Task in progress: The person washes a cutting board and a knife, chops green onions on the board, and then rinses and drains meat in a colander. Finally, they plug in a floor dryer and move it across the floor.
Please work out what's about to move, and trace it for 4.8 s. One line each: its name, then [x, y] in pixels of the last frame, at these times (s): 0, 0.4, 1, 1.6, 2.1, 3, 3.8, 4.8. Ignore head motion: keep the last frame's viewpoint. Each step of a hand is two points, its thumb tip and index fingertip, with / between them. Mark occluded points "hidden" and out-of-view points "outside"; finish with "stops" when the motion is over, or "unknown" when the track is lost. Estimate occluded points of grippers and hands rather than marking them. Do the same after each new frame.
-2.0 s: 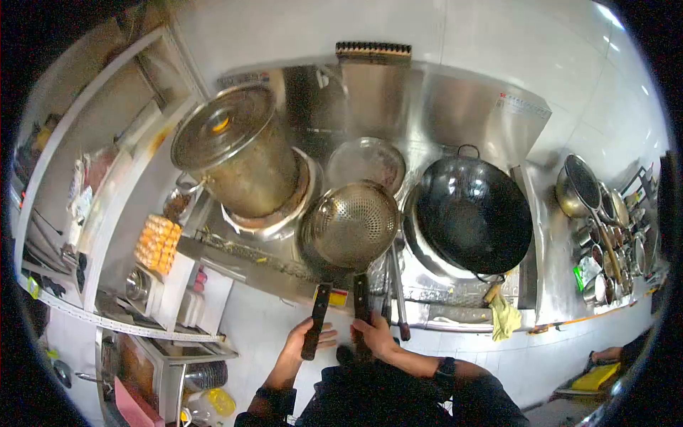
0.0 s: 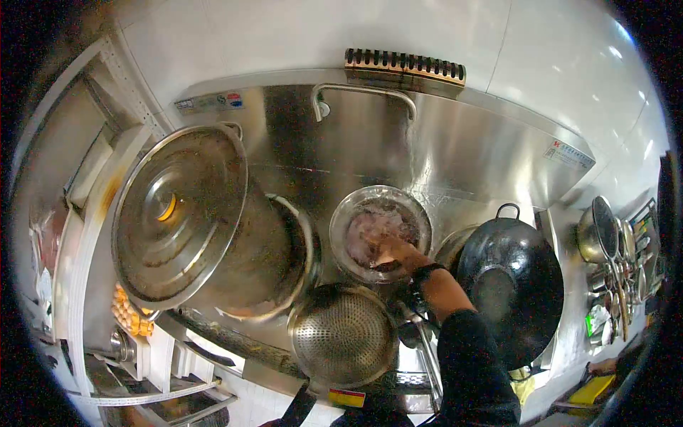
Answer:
raw meat pieces: [376, 233] [376, 232] [360, 275] [337, 350] stops
right hand: [374, 260]/[362, 241] [370, 263]/[362, 257] [379, 275]/[376, 264] [356, 309]/[350, 293] [375, 267]/[368, 258] [349, 339]/[341, 318] unknown

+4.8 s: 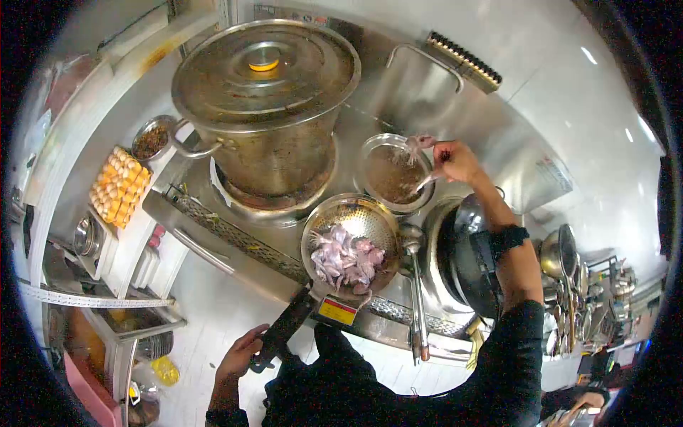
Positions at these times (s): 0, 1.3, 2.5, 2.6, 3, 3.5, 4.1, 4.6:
perforated steel colander with dark handle: [351, 246] [351, 246] [312, 245] [320, 247] [336, 254] [386, 267] [386, 247] [394, 214]
raw meat pieces: [347, 259] [347, 259] [332, 255] [338, 257] [343, 262] [390, 266] [347, 263] [347, 248]
small steel bowl: hidden [76, 236] hidden hidden hidden [231, 293] [316, 247] [324, 247]
left hand: [260, 344]/[263, 329] [107, 267]/[108, 268] [102, 220]/[102, 218] [101, 222]/[101, 219] [96, 244]/[95, 236] [202, 291]/[208, 276] [311, 275]/[310, 259] [301, 265]/[302, 254]
right hand: [434, 174]/[435, 166] [392, 265]/[396, 253] [279, 334]/[297, 326] [288, 337]/[302, 326] [308, 321]/[302, 324] [345, 373]/[353, 363] [329, 364]/[344, 363] [339, 357]/[355, 356]

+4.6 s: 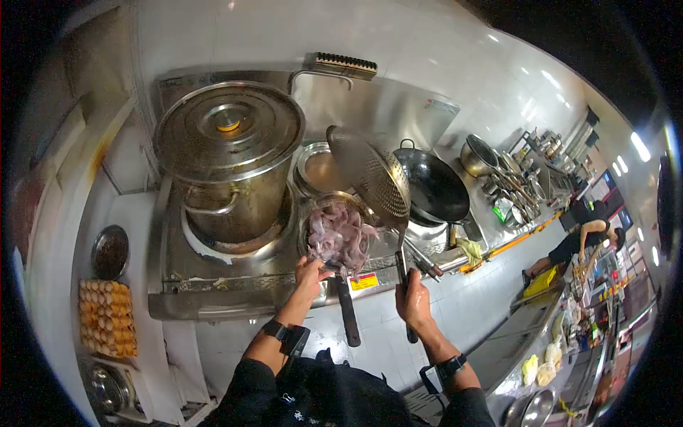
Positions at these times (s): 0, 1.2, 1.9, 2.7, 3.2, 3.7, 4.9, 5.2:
perforated steel colander with dark handle: [371, 179] hidden hidden hidden [336, 225] [336, 225] [336, 225] hidden
raw meat pieces: [339, 235] [512, 270] [536, 337] [566, 374] stops
small steel bowl: [335, 233] [508, 271] [556, 330] [568, 372] hidden hidden hidden hidden
left hand: [322, 262]/[315, 256] [483, 280]/[484, 271] [547, 327]/[549, 327] [564, 368]/[563, 367] [557, 384]/[557, 382] unknown
right hand: [400, 286]/[409, 275] [539, 299]/[539, 297] [561, 339]/[571, 336] [520, 403]/[519, 411] [502, 338]/[499, 340] unknown

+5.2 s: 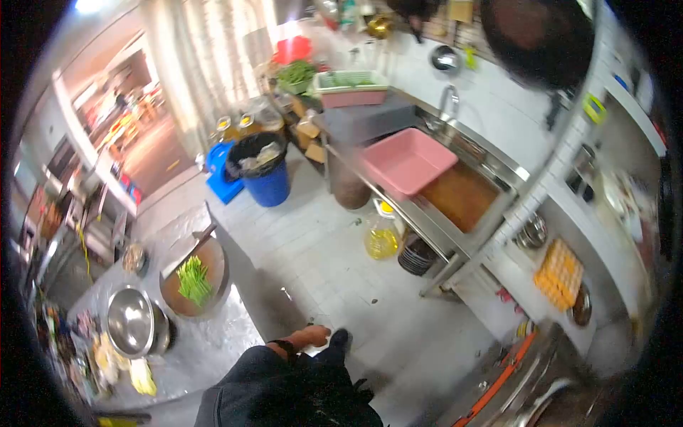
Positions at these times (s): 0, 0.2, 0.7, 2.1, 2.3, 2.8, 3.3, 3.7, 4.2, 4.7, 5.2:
black power cord with plug: hidden hidden hidden hidden hidden [224, 136] [227, 140] [221, 137] [247, 119] [257, 142] [252, 143]
left hand: [326, 341]/[330, 335] [313, 316]/[315, 312] [282, 245]/[282, 244] [233, 202]/[232, 204] [227, 184]/[227, 186] [209, 170]/[209, 174] [215, 159]/[215, 161] [228, 158]/[228, 159] [224, 149]/[224, 150] [220, 148]/[218, 144] [214, 160]/[213, 157]
right hand: [424, 355]/[421, 358] [402, 302]/[401, 306] [378, 272]/[379, 275] [273, 147]/[274, 148] [253, 132]/[252, 133] [225, 139]/[226, 138] [226, 144]/[228, 142] [227, 135]/[229, 136] [242, 121]/[243, 123] [251, 144]/[251, 148] [247, 145]/[249, 148]

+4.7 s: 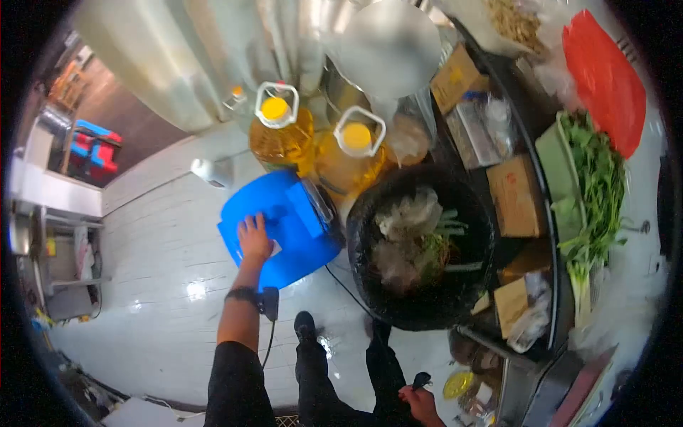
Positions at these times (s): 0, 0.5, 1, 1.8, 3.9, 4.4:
blue floor dryer: [280, 227] [271, 261] [247, 300] [264, 300] hidden hidden
black power cord with plug: [420, 381] [420, 387] [543, 392] [527, 395] hidden [633, 265]
left hand: [266, 240]/[259, 218] [247, 268]/[244, 251] [216, 314]/[218, 300] [249, 313]/[237, 306] unknown
right hand: [406, 390]/[401, 393] [397, 391]/[396, 389] [480, 399]/[470, 398] unknown

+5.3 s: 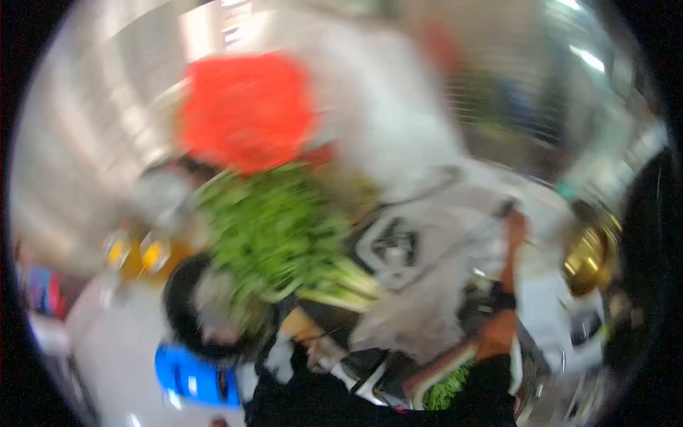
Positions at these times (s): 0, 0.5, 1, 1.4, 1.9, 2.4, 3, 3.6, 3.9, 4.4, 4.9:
black power cord with plug: [506, 209] [422, 267] [422, 267] [422, 267] [422, 267] [422, 267] [422, 267] [422, 267] [422, 267] [422, 267] hidden
left hand: [221, 403]/[222, 405] outside outside outside outside [162, 367]/[163, 366] [164, 367]/[165, 367] [168, 365]/[170, 370] [166, 365]/[167, 369] outside outside
right hand: [512, 217]/[515, 218] [480, 192]/[486, 190] [327, 221]/[338, 211] [177, 389]/[175, 385] [174, 375]/[180, 371] [174, 370]/[180, 367] [173, 372]/[180, 368] [174, 372]/[180, 370] [175, 372]/[181, 370] [172, 367]/[176, 362] [177, 375]/[178, 371]

